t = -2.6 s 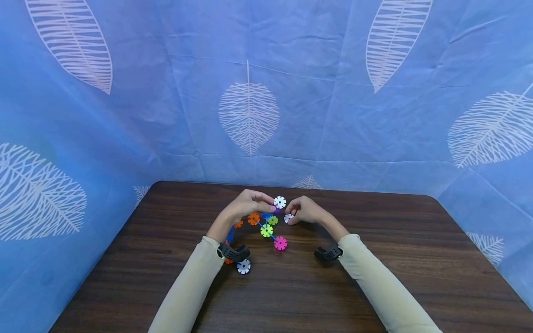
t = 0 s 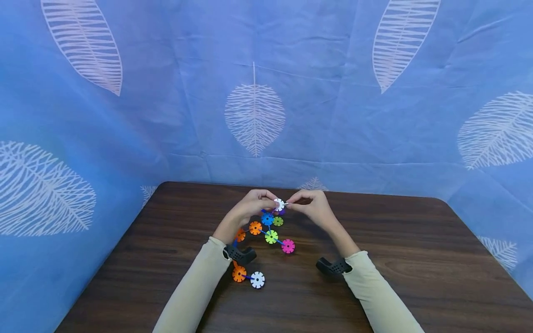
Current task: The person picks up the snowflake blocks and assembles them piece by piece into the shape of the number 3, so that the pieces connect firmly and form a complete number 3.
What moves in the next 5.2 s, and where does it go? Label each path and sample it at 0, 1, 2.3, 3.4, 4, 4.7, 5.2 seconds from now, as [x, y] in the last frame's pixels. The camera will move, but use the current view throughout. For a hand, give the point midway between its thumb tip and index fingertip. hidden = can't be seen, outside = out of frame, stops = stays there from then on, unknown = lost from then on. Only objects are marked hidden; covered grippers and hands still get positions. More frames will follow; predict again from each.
lime green snowflake block: [278, 221] [278, 221] [278, 221] [278, 221] [282, 222] [291, 213] [291, 204]
right hand: [292, 204] [292, 204] [294, 204] [283, 221] [288, 223] [297, 210] [298, 201]

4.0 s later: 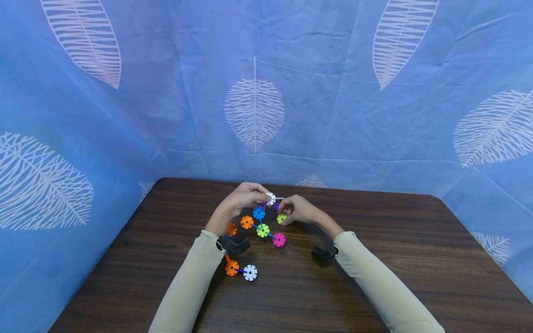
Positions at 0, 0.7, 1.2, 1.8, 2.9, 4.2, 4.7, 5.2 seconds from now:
lime green snowflake block: [281, 218] [290, 209] [291, 200] [289, 200] [289, 200] [289, 199] [288, 198] [284, 199]
right hand: [287, 219] [296, 206] [298, 197] [297, 198] [296, 196] [296, 195] [294, 194] [291, 196]

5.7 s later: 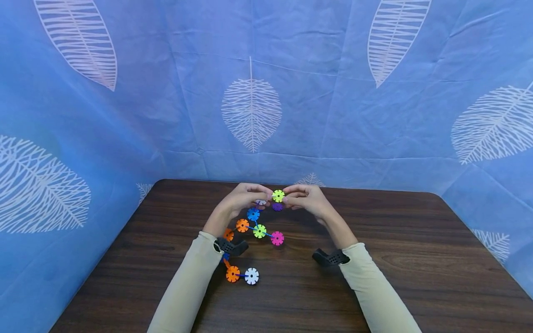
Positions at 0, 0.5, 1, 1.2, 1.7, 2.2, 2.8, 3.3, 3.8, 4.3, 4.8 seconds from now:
multicolored snowflake block assembly: [242, 226] [242, 225] [242, 225] [242, 225] [242, 225] [245, 227] [249, 230] [249, 229] [249, 230] [247, 236] [248, 236]
purple snowflake block: [277, 207] [277, 207] [277, 207] [278, 207] [281, 211] [286, 211] [288, 197] [286, 195] [285, 192] stops
right hand: [289, 196] [288, 207] [286, 209] [285, 210] [287, 212] [292, 207] [295, 196] [293, 194] [293, 191] [289, 193] [287, 193]

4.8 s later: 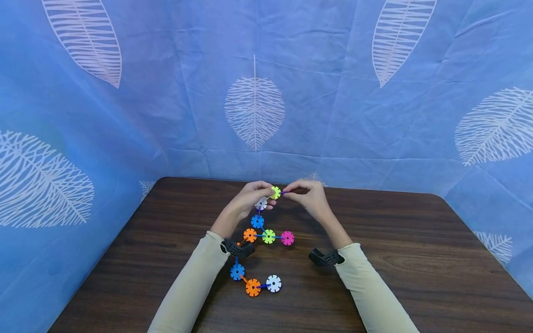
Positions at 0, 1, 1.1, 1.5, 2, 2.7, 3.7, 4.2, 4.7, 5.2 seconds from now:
lime green snowflake block: [275, 192] [274, 192] [274, 191] [273, 191] [267, 189] [262, 189] [262, 189] [266, 190] stops
purple snowflake block: [284, 192] [283, 192] [284, 191] [282, 191] [276, 190] [271, 190] [272, 191] [275, 193] [281, 195] [279, 194]
dark blue snowflake block: hidden hidden hidden hidden [260, 207] [260, 207] [267, 211] [278, 214] [289, 202] [291, 195]
left hand: [282, 191] [281, 191] [281, 190] [279, 190] [274, 189] [269, 188] [270, 188] [276, 191] stops
right hand: [290, 192] [289, 192] [288, 192] [287, 192] [287, 193] [275, 207] [272, 212] [283, 213] [296, 198] [299, 193]

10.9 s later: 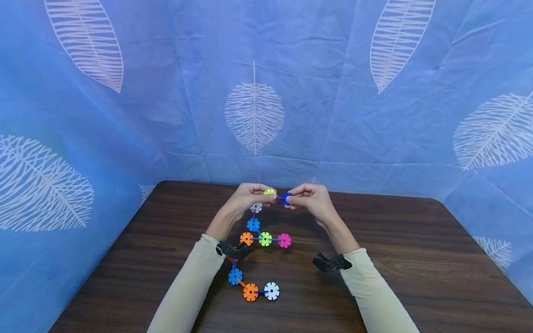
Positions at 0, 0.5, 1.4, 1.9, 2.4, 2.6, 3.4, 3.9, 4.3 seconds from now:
multicolored snowflake block assembly: [247, 239] [247, 237] [247, 240] [247, 239] [251, 237] [254, 235] [259, 229] [262, 222] [265, 221]
white snowflake block: hidden hidden hidden [263, 201] [269, 202] [273, 201] [283, 202] [294, 210] [301, 221]
lime green snowflake block: [271, 193] [269, 192] [270, 196] [269, 197] [276, 197] [280, 197] [291, 199] [303, 212] [307, 225]
purple snowflake block: [279, 197] [278, 195] [279, 199] [278, 199] [285, 200] [289, 199] [299, 203] [308, 219] [312, 231]
dark blue snowflake block: [286, 199] [286, 197] [286, 202] [285, 201] [291, 203] [295, 202] [304, 206] [312, 226] [313, 239]
left hand: [282, 195] [281, 192] [282, 195] [274, 188] [257, 207] [253, 226] [252, 235] [254, 219] [260, 214]
right hand: [293, 196] [293, 193] [292, 198] [293, 197] [298, 198] [303, 198] [313, 204] [319, 223] [321, 238]

